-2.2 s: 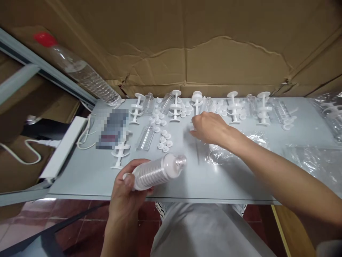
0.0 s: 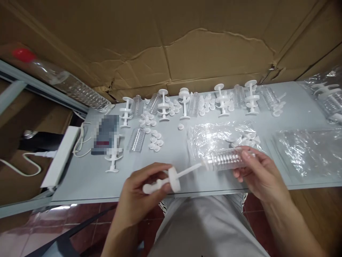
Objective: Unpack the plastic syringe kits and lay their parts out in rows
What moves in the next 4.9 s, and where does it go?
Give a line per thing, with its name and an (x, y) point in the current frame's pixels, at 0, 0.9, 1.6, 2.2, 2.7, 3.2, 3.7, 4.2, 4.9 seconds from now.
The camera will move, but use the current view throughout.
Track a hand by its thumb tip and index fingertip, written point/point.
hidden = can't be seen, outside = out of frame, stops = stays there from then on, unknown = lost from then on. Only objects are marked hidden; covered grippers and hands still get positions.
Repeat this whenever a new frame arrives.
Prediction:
white syringe plunger with cap: (172, 179) (164, 143) (167, 141) stops
clear syringe barrel: (224, 159) (175, 136) (179, 136) stops
clear plastic bag of nozzles: (223, 139) (223, 139) (223, 139) (223, 139) (226, 152) (226, 151) (227, 148) (230, 149) (232, 148)
left hand: (173, 181)/(172, 170) (161, 149)/(164, 140) (171, 148)/(165, 139) (174, 155)/(165, 146) (203, 164)/(198, 157) (201, 164)/(197, 164) (201, 163)/(191, 155) (189, 166)/(193, 162) (204, 172)/(209, 167)
right hand: (240, 153)/(234, 152) (166, 129)/(181, 124) (166, 124)/(183, 128) (194, 121)/(204, 122) (238, 160)/(238, 149) (234, 158)/(237, 148) (207, 170)/(203, 167) (206, 168)/(208, 160) (216, 169)/(208, 158)

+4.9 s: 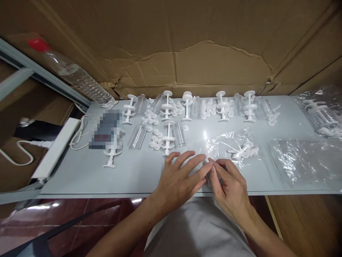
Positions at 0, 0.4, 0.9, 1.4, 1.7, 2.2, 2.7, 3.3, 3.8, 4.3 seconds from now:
clear plastic bag of nozzles: (230, 151) (220, 147) (220, 152) (217, 159) (220, 159) (218, 155) (212, 160) stops
small white round nozzle: hidden hidden hidden hidden hidden hidden hidden hidden (197, 158) (194, 133)
left hand: (203, 172)/(208, 167) (206, 184)/(217, 181) (205, 170)/(210, 159) (203, 167)/(206, 158) (201, 168)/(204, 157) (196, 164)/(202, 163) (193, 132)/(195, 131) (182, 165)/(184, 169) (192, 162)/(195, 158) (184, 135)/(185, 137)
right hand: (214, 170)/(207, 159) (217, 172)/(219, 158) (217, 170)/(218, 153) (241, 151)/(241, 142) (251, 152)/(255, 143) (249, 145)/(249, 134) (245, 157)/(241, 147) (219, 159)/(219, 149) (218, 162)/(220, 151) (219, 160)/(221, 151)

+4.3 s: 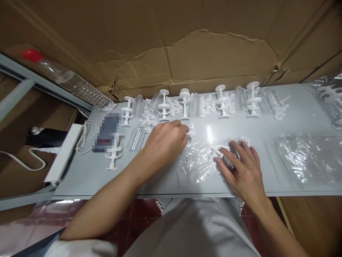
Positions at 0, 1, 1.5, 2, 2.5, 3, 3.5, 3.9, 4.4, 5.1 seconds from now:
clear plastic bag of nozzles: (211, 161) (215, 162) (214, 163) (214, 165) (216, 167) (218, 168) (220, 162) (219, 165) (217, 162) (214, 167)
small white round nozzle: hidden hidden (203, 161) (191, 141) stops
small white round nozzle: hidden hidden hidden hidden hidden hidden hidden (206, 160) (197, 127) (196, 131)
left hand: (180, 136)/(182, 138) (207, 165)/(206, 161) (199, 164)/(200, 161) (187, 141)/(184, 144) (191, 175)/(194, 180) (201, 174)/(210, 170) (211, 162)/(216, 155) (200, 159)/(204, 160) (192, 120)/(193, 120) (181, 166)/(184, 168)
right hand: (219, 160)/(221, 150) (219, 160)/(221, 154) (220, 158)/(218, 152) (222, 161)/(221, 154) (234, 161)/(230, 147) (236, 160)/(231, 147) (226, 163)/(224, 156) (227, 162)/(225, 155) (229, 162)/(228, 155) (238, 163)/(236, 146)

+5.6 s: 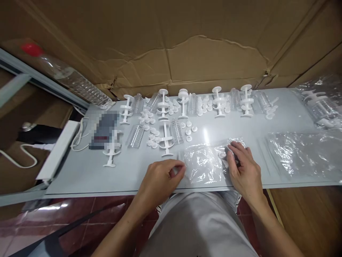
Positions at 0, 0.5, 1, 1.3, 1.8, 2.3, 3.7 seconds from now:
clear plastic bag of nozzles: (213, 163) (213, 161) (222, 157) (224, 156) (224, 163) (224, 161) (220, 160)
small white round nozzle: hidden hidden hidden hidden hidden (217, 156) (196, 134)
left hand: (183, 168)/(186, 168) (193, 168)/(199, 163) (196, 170)/(203, 159) (199, 170)/(204, 156) (211, 168)/(208, 163) (215, 166)/(214, 154) (189, 167)/(194, 167)
right hand: (229, 155)/(226, 147) (224, 155)/(225, 146) (200, 176)/(197, 163) (206, 174)/(204, 158) (231, 160)/(230, 145) (221, 161)/(221, 155) (226, 159)/(222, 150)

